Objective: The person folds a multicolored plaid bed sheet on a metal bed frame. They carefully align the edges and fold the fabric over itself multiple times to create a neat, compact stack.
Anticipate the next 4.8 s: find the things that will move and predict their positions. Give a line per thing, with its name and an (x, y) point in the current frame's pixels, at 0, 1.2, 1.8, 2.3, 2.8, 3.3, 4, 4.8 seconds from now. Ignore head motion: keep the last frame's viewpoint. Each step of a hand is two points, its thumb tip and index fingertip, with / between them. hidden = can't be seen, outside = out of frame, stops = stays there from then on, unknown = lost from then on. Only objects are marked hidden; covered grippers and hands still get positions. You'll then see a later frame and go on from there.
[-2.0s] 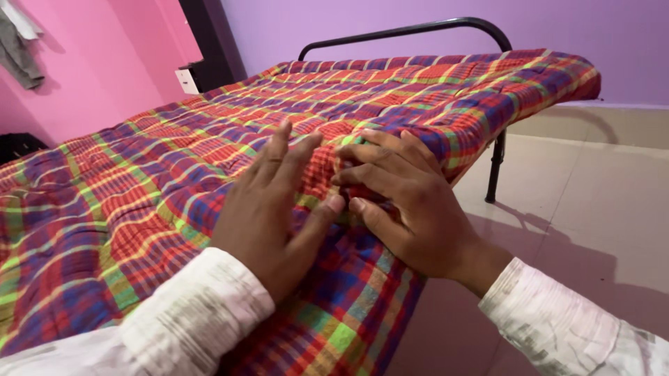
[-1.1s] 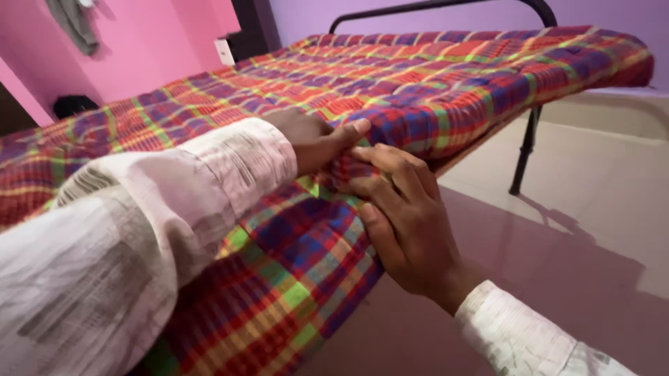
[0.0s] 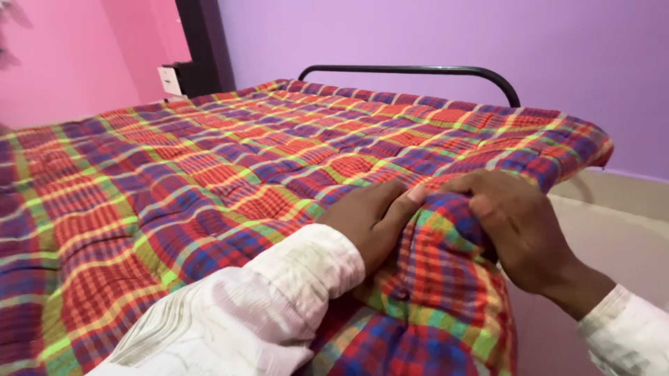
multicolored plaid quilted bed sheet: (282, 183) (372, 155) (349, 158) (344, 158) (345, 163) (352, 161) (345, 159) (353, 163)
left hand: (418, 196)/(409, 207) (474, 198)/(441, 172) (414, 212)/(395, 184) (373, 208)/(375, 220) (388, 195)/(392, 218) (422, 204)/(406, 191) (436, 241)/(411, 196) (394, 230)/(380, 202)
right hand: (474, 197)/(453, 189) (470, 182)/(461, 139) (452, 177)/(482, 150) (438, 181)/(468, 224) (435, 175)/(432, 191) (471, 185)/(449, 175) (471, 194)/(483, 165) (424, 219)/(422, 200)

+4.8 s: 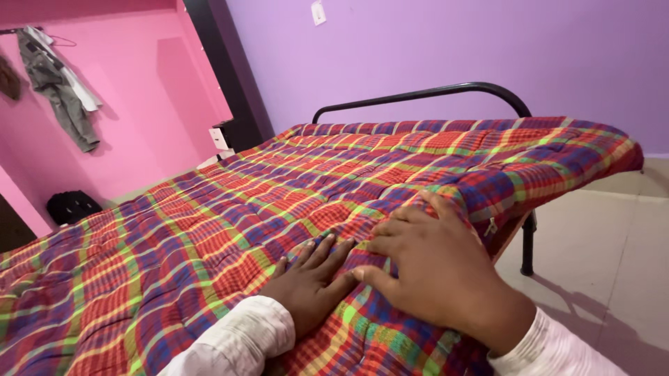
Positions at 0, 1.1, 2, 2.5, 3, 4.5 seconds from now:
multicolored plaid quilted bed sheet: (298, 214) (289, 221) (294, 205) (273, 237) (247, 228) (302, 195)
left hand: (350, 279)/(347, 245) (369, 275)/(357, 239) (345, 256)/(349, 252) (329, 265)/(329, 263) (353, 248)/(349, 254) (370, 228)/(364, 230)
right hand: (360, 273)/(371, 247) (376, 259)/(380, 248) (424, 272)/(413, 258) (469, 249)/(463, 244) (403, 287)/(390, 272) (389, 317)/(384, 302)

